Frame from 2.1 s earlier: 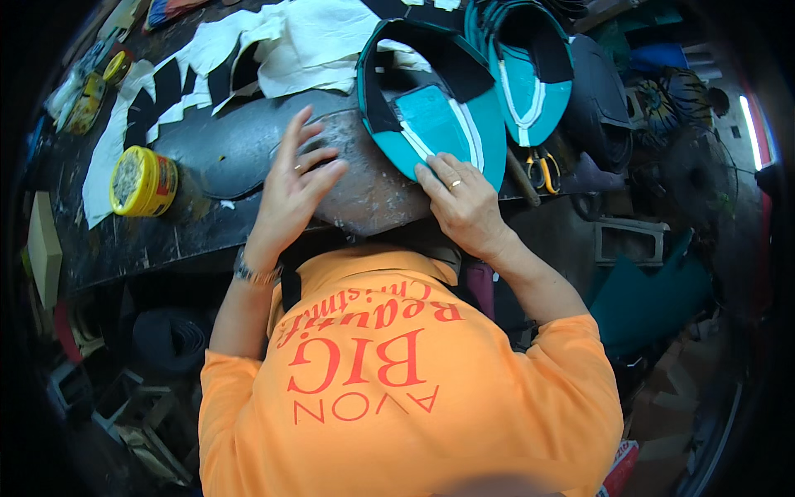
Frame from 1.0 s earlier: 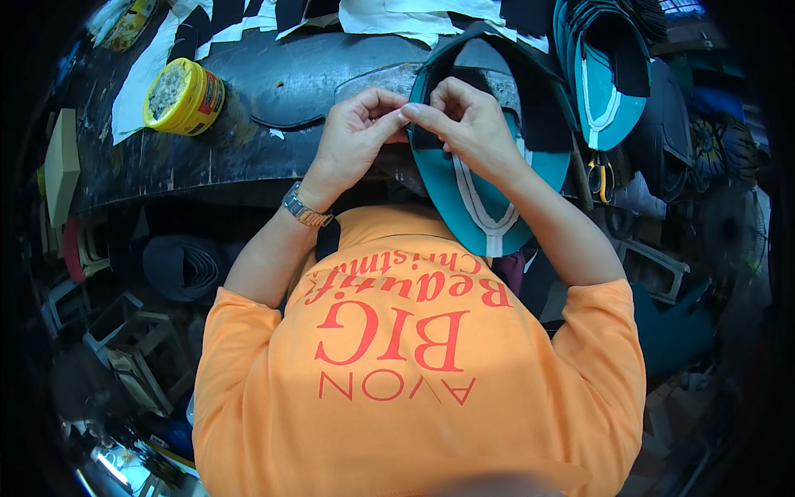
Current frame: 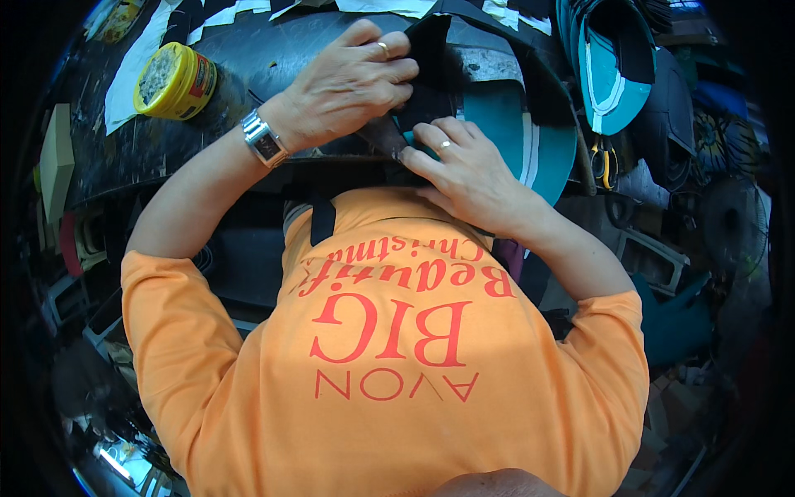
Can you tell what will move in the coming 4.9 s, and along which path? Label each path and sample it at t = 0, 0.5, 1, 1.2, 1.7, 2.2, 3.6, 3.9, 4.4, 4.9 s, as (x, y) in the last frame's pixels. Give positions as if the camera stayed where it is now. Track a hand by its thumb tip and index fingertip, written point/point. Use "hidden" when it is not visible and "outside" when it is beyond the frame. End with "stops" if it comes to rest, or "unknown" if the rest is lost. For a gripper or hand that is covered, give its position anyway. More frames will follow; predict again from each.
teal shoe upper with black lining: (503, 118) (506, 105) (506, 104) (505, 103) (507, 105) (507, 106) (498, 107) (491, 108) (485, 106) (482, 103)
scissors with yellow and black handles: (604, 154) (604, 154) (604, 154) (604, 154) (604, 154) (604, 154) (610, 213) (534, 206) (500, 192) (506, 197)
left hand: (391, 96)/(399, 86) (418, 105)/(419, 99) (423, 102)/(428, 93) (431, 93)/(439, 82) (443, 98)/(441, 84) (439, 107)/(450, 94) (435, 107)/(441, 89) (432, 102)/(436, 89) (423, 117)/(428, 103) (415, 122)/(422, 110)
right hand: (429, 177)/(413, 153) (448, 182)/(428, 141) (429, 176)/(418, 134) (428, 178)/(418, 137) (421, 187)/(415, 141) (414, 193)/(408, 142) (611, 243)/(602, 225) (578, 259)/(526, 239) (540, 203)/(505, 215) (533, 220)/(508, 216)

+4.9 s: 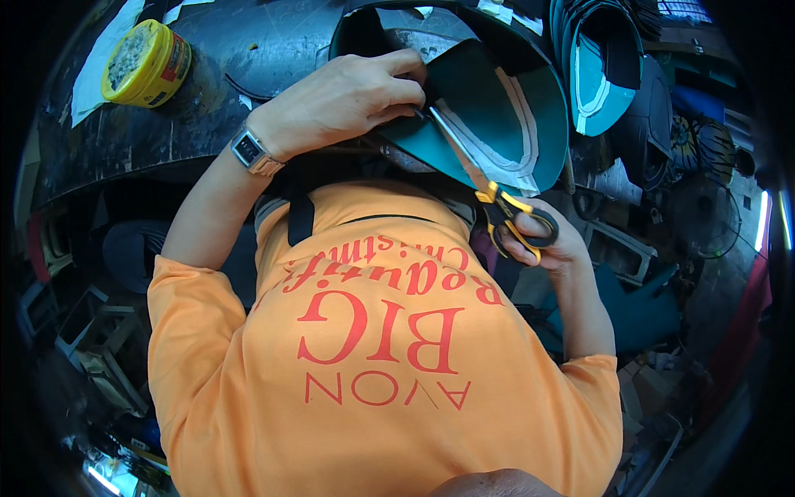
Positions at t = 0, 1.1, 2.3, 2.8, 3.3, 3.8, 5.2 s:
teal shoe upper with black lining: (475, 99) (429, 101) (400, 119) (395, 124) (395, 127) (413, 124) (421, 110)
scissors with yellow and black handles: (491, 194) (540, 24) (506, 22) (488, 27) (477, 27) (502, 33) (503, 145)
left hand: (403, 115)/(412, 102) (490, 43)/(517, 44) (472, 53)/(490, 51) (459, 65)/(469, 61) (456, 74)/(471, 67) (442, 79)/(458, 65) (437, 47)/(470, 36)
right hand: (520, 218)/(491, 212) (519, 41)/(524, 26) (490, 54)/(499, 36) (476, 65)/(486, 48) (467, 64)/(481, 49) (510, 68)/(518, 53) (523, 186)/(538, 171)

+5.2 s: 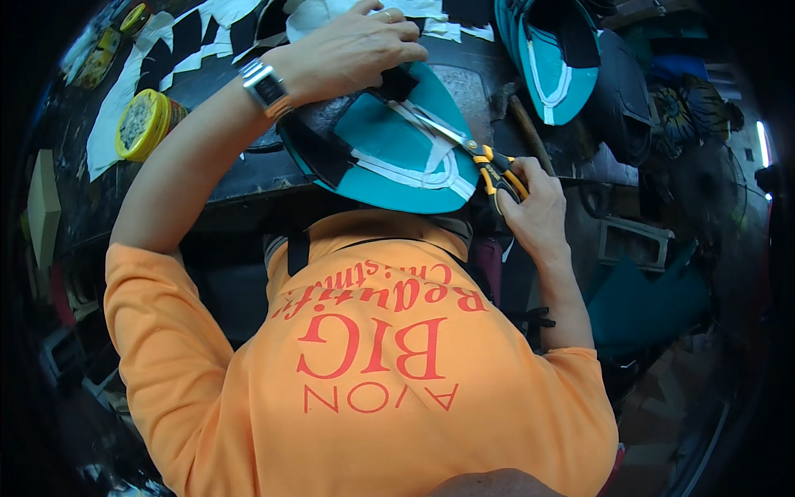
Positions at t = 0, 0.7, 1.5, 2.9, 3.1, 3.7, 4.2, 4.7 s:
teal shoe upper with black lining: (385, 137) (385, 143) (393, 144) (383, 128) (385, 125) (388, 112) stops
scissors with yellow and black handles: (478, 154) (468, 133) (469, 142) (569, 106) (551, 91) stops
left hand: (386, 78)/(413, 61) (402, 81)/(409, 73) (377, 88)/(396, 83) (305, 56)/(298, 25) (303, 48)/(315, 31) (292, 53)/(294, 37) (275, 33)/(278, 16) (304, 37)/outside
right hand: (503, 189)/(514, 172) (489, 170)/(497, 150) (492, 178)/(501, 156) (577, 129)/(578, 125) (561, 108)/(566, 105) (562, 59)/(590, 36) (464, 13)/outside (477, 14)/outside

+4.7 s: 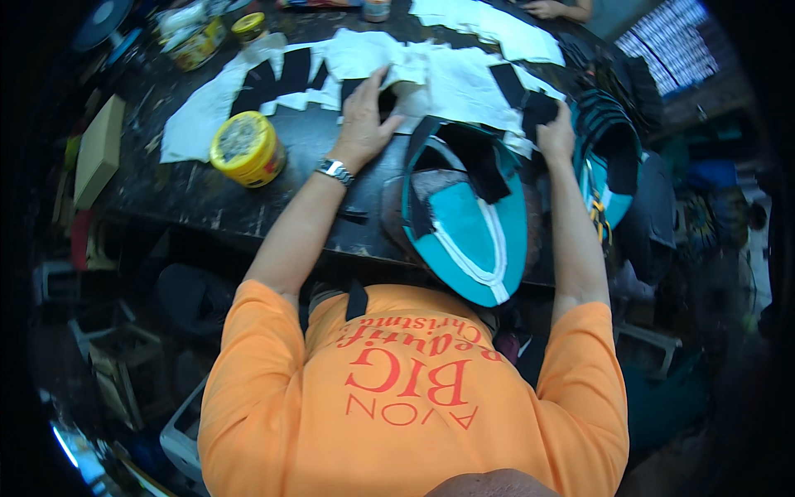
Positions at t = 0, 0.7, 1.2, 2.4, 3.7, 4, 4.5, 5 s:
white lining piece with black patch: (298, 67) (298, 67) (298, 67) (332, 62) (443, 33) (498, 115) (490, 126) (490, 126)
white lining piece with black patch: (258, 82) (258, 82) (258, 82) (293, 75) (308, 67) (310, 73) (494, 304) (486, 301)
curled white lining pieces with black patches: (363, 72) (363, 72) (363, 72) (363, 72) (393, 90) (374, 105) stops
left hand: (401, 117)/(382, 66) (324, 77)/(314, 62) (312, 82)/(304, 85) (282, 88)/(264, 80) (384, 90)/(379, 78) (330, 79)/(309, 86) (456, 290)/(479, 266) (436, 294)/(451, 274)
right hand: (545, 127)/(558, 101) (537, 127)/(561, 103) (501, 105)/(500, 86) (340, 30)/(350, 28) (486, 37)/(478, 27) (556, 134)/(551, 98) (535, 200)/(523, 149) (516, 211)/(538, 170)

